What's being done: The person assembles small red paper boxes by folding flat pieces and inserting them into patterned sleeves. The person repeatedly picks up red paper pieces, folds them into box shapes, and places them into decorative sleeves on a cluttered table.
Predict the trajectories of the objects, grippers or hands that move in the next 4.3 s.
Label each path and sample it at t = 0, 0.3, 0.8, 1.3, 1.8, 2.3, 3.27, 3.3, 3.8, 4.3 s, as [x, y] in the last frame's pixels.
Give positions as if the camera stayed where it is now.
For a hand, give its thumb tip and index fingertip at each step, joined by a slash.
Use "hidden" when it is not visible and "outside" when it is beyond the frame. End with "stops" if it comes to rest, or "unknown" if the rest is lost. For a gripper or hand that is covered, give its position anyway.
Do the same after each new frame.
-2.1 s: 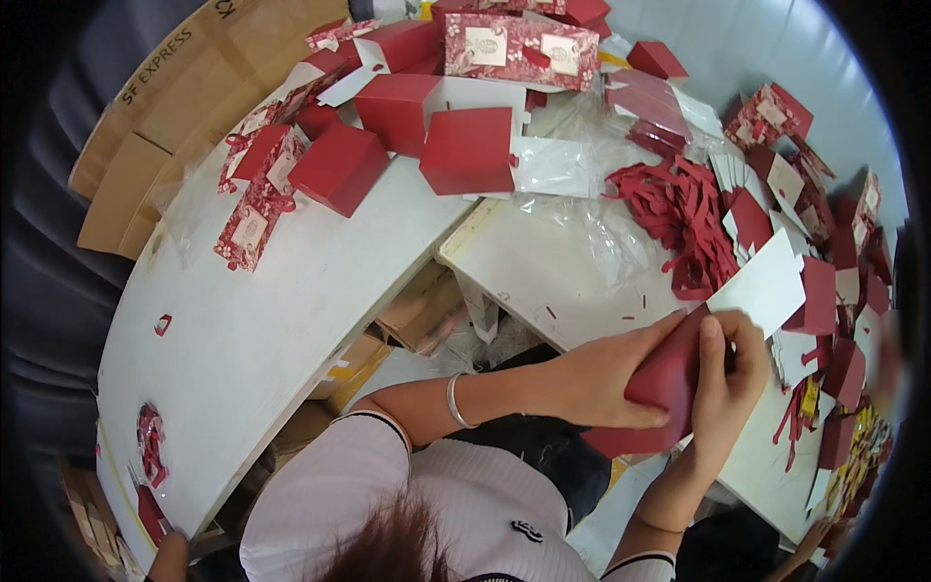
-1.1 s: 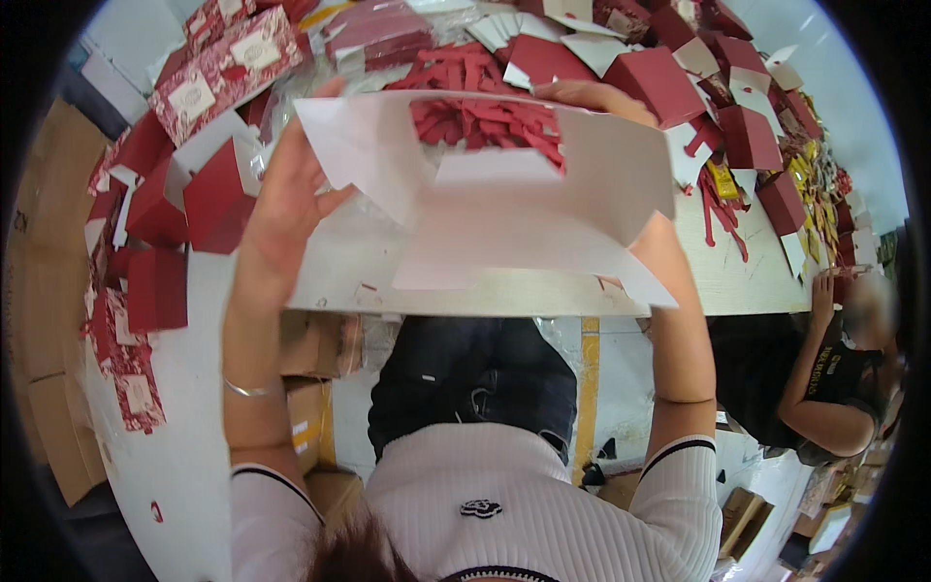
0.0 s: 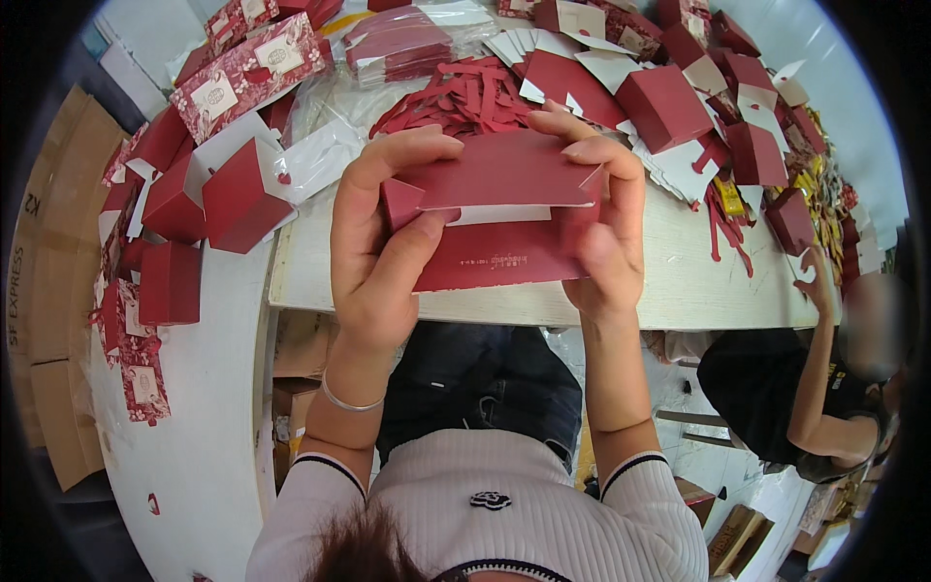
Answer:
red gift box with floral lid: [495, 208] [492, 209] [485, 195] [656, 189] [665, 243] [711, 296] [389, 200] [404, 212] [409, 217] [435, 192]
red handle strip: hidden hidden hidden hidden hidden hidden [624, 269] [624, 269] [588, 269] [520, 297]
left hand: [432, 221]/[424, 138] [432, 227]/[443, 216] [456, 231]/[437, 158] [383, 222]/[377, 179] [618, 271]/[598, 230] [686, 302]/[715, 156] [418, 285]/[400, 249] [417, 290]/[398, 255] [406, 210]/[390, 184] [507, 297]/[526, 250]
right hand: [604, 236]/[560, 135] [554, 217]/[538, 205] [529, 216]/[527, 166] [644, 310]/[659, 280] [689, 215]/[719, 188] [743, 207]/[718, 169] [462, 289]/[473, 205] [458, 290]/[466, 209] [606, 278]/[606, 251] [539, 269]/[548, 243]

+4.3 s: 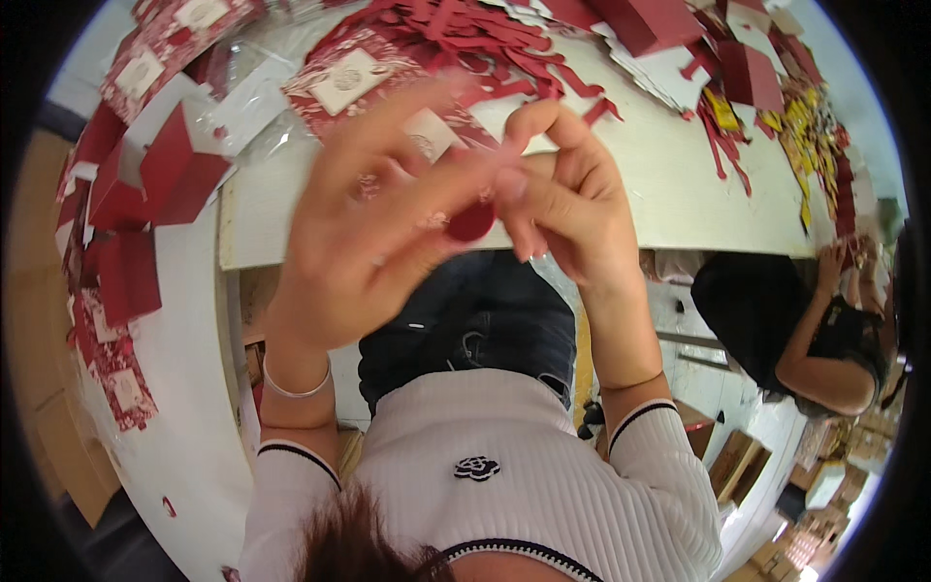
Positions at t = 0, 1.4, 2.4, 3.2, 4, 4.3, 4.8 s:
red gift box with floral lid: [381, 109] [381, 109] [381, 109] [395, 141] [448, 169] [453, 176] [467, 253]
red handle strip: [473, 218] [385, 204] [387, 232] [445, 122] [464, 168] [455, 174] [465, 175]
left hand: [464, 220]/[479, 155] [376, 161]/[375, 126] [347, 213]/[376, 205] [362, 121]/[368, 124] [434, 189]/[431, 170] [445, 187]/[440, 174] [383, 171]/[437, 145]
right hand: [503, 180]/[512, 147] [406, 181]/[400, 168] [410, 232]/[424, 218] [461, 136]/[455, 122] [505, 188]/[493, 156] [498, 191]/[492, 164] [491, 176]/[482, 161]

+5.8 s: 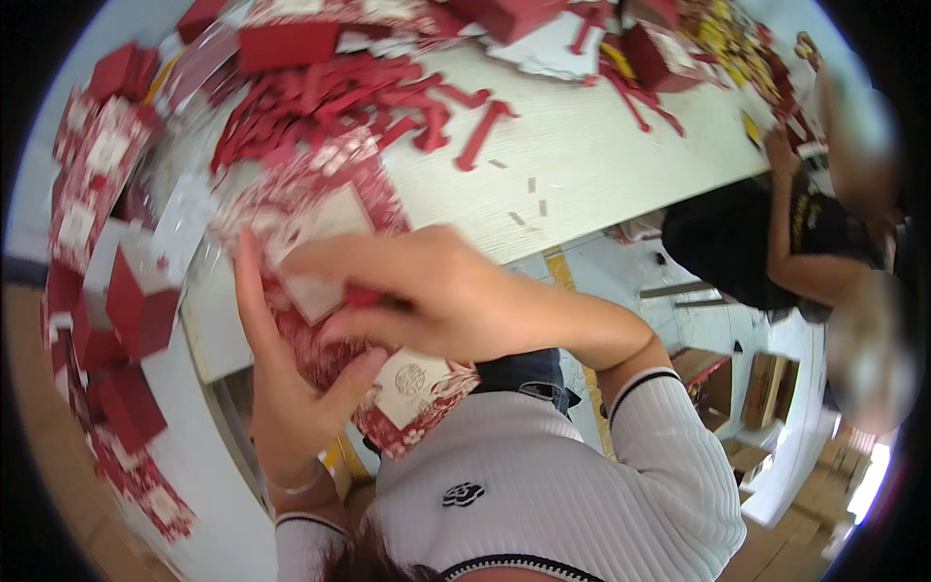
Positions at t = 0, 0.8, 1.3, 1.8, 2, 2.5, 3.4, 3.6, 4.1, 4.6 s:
red gift box with floral lid: [356, 298] [608, 137] hidden hidden hidden hidden hidden hidden hidden hidden
red handle strip: [371, 298] [627, 126] hidden hidden hidden hidden hidden hidden hidden hidden
stack of flat red box blanks: hidden hidden hidden hidden hidden [407, 37] [407, 37] [401, 31] [411, 17] outside
bundle of flat red and floral box blanks: hidden hidden [411, 23] [411, 23] [411, 23] [420, 3] outside outside outside outside
left hand: [344, 335]/[294, 239] [531, 166]/[453, 43] [336, 240]/[331, 213] [344, 275]/[346, 262] [366, 260]/[368, 247] [364, 38]/[354, 14] outside/[333, 19] [376, 33]/[337, 20] outside outside
right hand: [341, 331]/[301, 275] [656, 156]/[619, 119] [622, 51]/[627, 36] [526, 69]/[545, 29] [519, 75]/[529, 33] [475, 46]/outside outside outside outside [455, 18]/outside

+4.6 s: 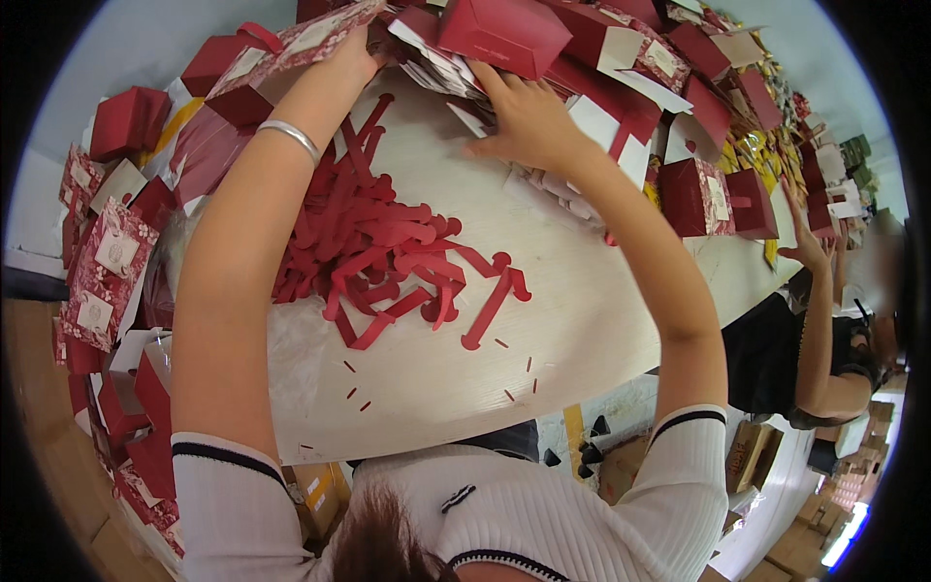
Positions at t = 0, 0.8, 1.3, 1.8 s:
stack of flat red box blanks: [436, 73] [436, 177] [573, 271] [549, 245]
left hand: [385, 5]/[394, 4] [282, 207]/[338, 164] [525, 357]/[503, 317] [543, 392]/[540, 330]
right hand: [480, 136]/[474, 57] [505, 280]/[452, 248] [597, 373]/[587, 341] [554, 210]/[576, 204]

